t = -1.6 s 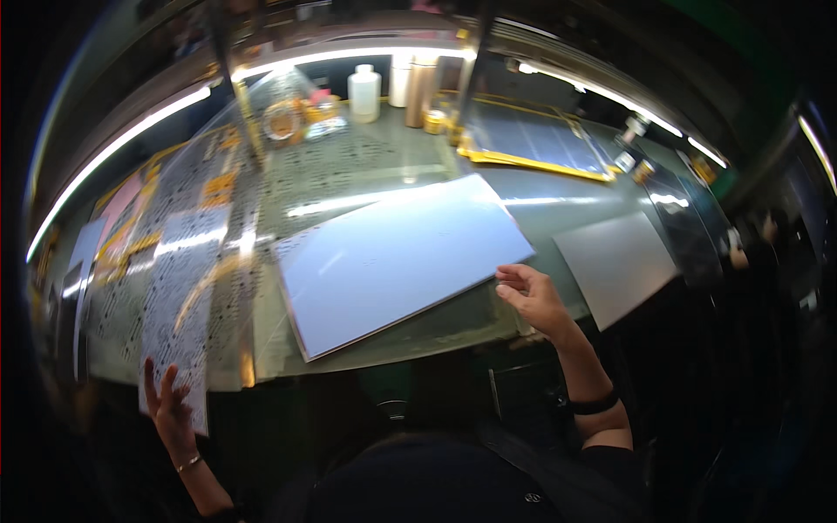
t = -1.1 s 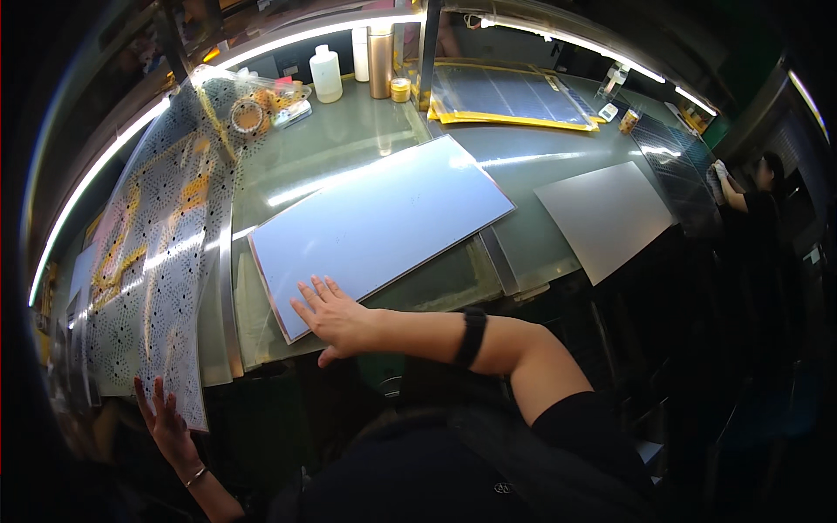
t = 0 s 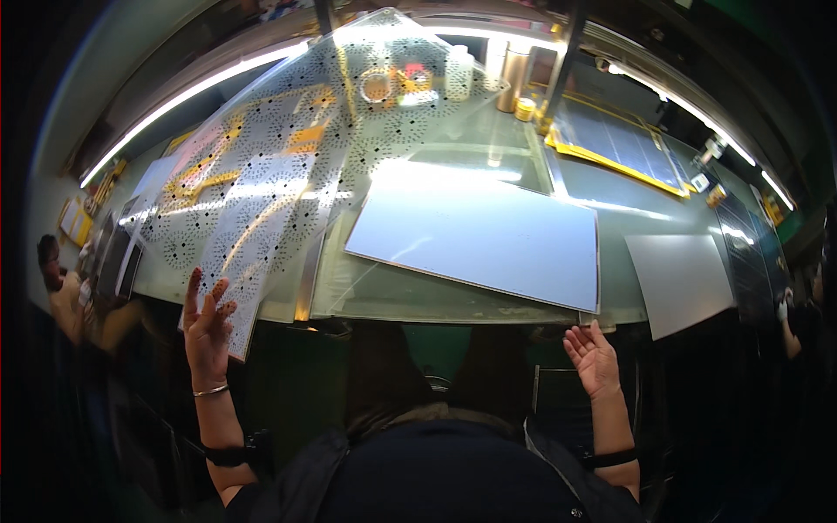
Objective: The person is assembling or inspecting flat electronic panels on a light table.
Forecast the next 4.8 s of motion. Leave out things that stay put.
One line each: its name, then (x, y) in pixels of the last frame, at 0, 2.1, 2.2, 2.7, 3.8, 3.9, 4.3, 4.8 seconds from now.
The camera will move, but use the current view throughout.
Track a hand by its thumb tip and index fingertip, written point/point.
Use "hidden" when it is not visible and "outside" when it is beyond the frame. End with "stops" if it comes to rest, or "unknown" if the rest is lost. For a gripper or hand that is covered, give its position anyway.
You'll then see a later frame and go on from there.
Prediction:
clear film with black circular patterns: (301, 150) (471, 220) (472, 218) (484, 229) (485, 230) (482, 229) (481, 225) (485, 232)
left hand: (207, 295)/(199, 270) (358, 269)/(372, 218) (361, 266)/(376, 215) (352, 273)/(371, 220) (355, 270)/(363, 218) (356, 270)/(360, 217) (367, 257)/(370, 231) (395, 196)/(390, 179)
right hand: (597, 326)/(584, 330) (614, 265)/(610, 261) (617, 267)/(614, 261) (593, 215)/(593, 202) (584, 215)/(585, 202) (581, 215)/(584, 202) (582, 235)/(589, 199) (585, 241)/(594, 207)

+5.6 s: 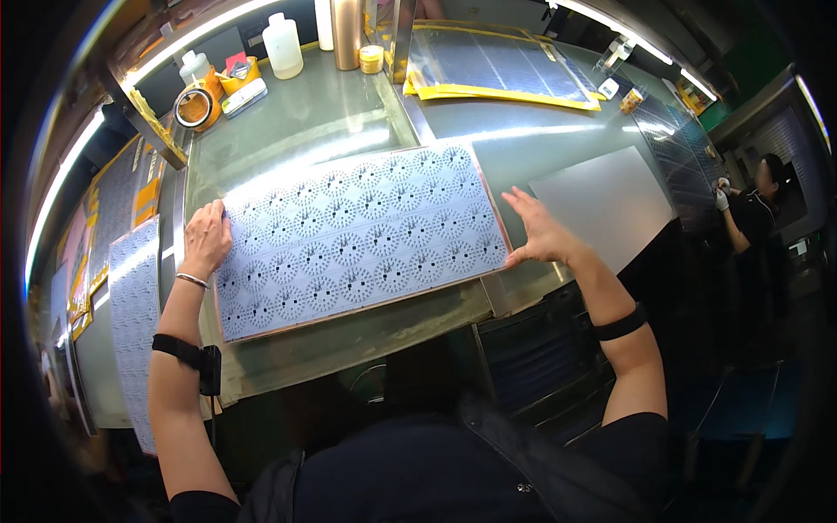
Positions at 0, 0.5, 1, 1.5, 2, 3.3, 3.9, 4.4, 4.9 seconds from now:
light blue copper-edged panel: (356, 238) (349, 237) (330, 241) (342, 313) (179, 277) hidden hidden hidden hidden
clear film with black circular patterns: (356, 235) (348, 234) (329, 240) (341, 311) (178, 276) hidden hidden hidden hidden
light blue-gray copper-edged panel: (607, 207) (607, 207) (607, 207) (607, 207) (607, 207) (607, 207) (574, 218) (493, 240) (348, 221)
left hand: (224, 220)/(220, 212) (240, 240)/(218, 215) (246, 343)/(217, 312) (276, 419)/(279, 410) (148, 436)/(132, 391) (173, 400)/(158, 387) (281, 346)/(277, 295) (401, 297)/(411, 286) (253, 250)/(248, 269)
right hand: (507, 266)/(504, 198) (450, 194)/(460, 157) (501, 271)/(510, 228) (504, 263)/(507, 233) (551, 241)/(544, 223) (626, 292)/(629, 294) (553, 291)/(546, 288) (508, 333)/(501, 330) (465, 303)/(464, 263)

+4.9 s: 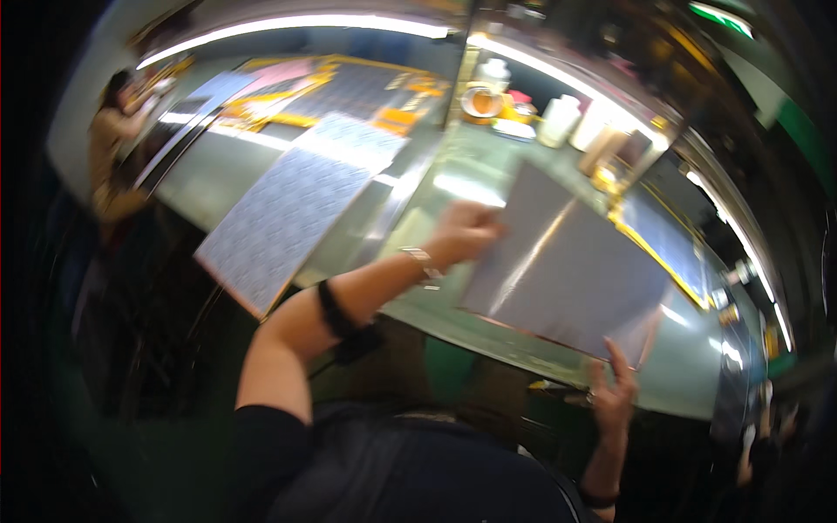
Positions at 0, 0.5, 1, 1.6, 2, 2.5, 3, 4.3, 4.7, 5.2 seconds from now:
light blue copper-edged panel: (298, 207) (298, 207) (323, 225) (362, 255) (371, 250) (496, 292) (640, 404) (578, 460) (576, 456) (574, 451)
clear film with black circular patterns: (298, 207) (298, 207) (323, 225) (353, 251) (359, 246) (392, 207) (487, 164) (364, 197) (363, 198) (354, 194)
light blue-gray copper-edged panel: (565, 268) (535, 279) (535, 289) stops
left hand: (501, 231)/(488, 239) (356, 269)/(354, 216) (326, 341)/(334, 297) (369, 320)/(366, 321) (407, 281)/(400, 279) (405, 148)/(403, 152) (453, 84)/(451, 90) (345, 206)/(341, 201) (327, 198)/(326, 189) (321, 192)/(319, 181)
right hand: (600, 362)/(611, 341) (546, 357)/(554, 340) (425, 279)/(393, 291) (417, 264)/(401, 260) (423, 262)/(419, 261) (553, 299)/(545, 296) (649, 444)/(648, 439) (569, 465)/(567, 466) (568, 462)/(570, 463) (569, 457)/(572, 456)

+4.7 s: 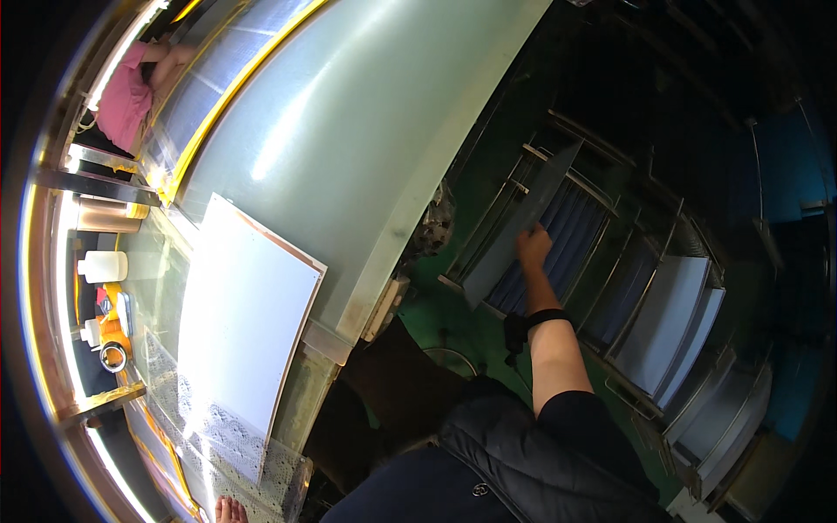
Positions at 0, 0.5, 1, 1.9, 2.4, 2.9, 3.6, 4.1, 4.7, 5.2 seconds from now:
clear film with black circular patterns: (222, 438) (221, 444) (236, 463) (239, 477) (239, 488) (253, 467) (281, 427) (234, 408) (228, 370) (230, 371)
left hand: (227, 508)/(222, 499) (224, 511)/(219, 503) (215, 504)/(216, 503) (214, 515)/(208, 509) (190, 511)/(179, 502) unknown
right hand: (527, 232)/(531, 226) (521, 226)/(523, 218) (516, 209)/(548, 200) (437, 467)/(421, 492) (373, 445)/(357, 447) (335, 443)/(325, 428) (369, 319)/(366, 294) (304, 247)/(292, 220) (283, 198)/(277, 179) (290, 202)/(283, 184)

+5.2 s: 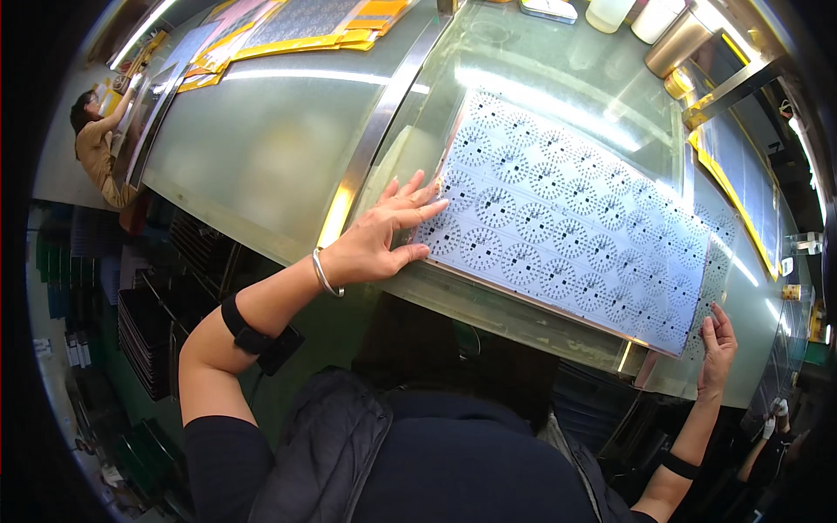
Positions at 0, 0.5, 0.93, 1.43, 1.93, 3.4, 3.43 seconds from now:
clear film with black circular patterns: (578, 222) (593, 235) (563, 235) (564, 234) (583, 235) (565, 215) (566, 216)
light blue-gray copper-edged panel: (573, 228) (570, 234) (551, 236) (551, 235) (565, 234) (564, 209) (564, 210)
left hand: (426, 251)/(452, 203) (401, 254)/(432, 201) unknown
right hand: (709, 320)/(712, 304) (710, 258)/(714, 232) (699, 245)/(700, 227) (693, 247)/(697, 225) (682, 274)/(699, 235) (670, 366)/(706, 300) (670, 367)/(706, 301)

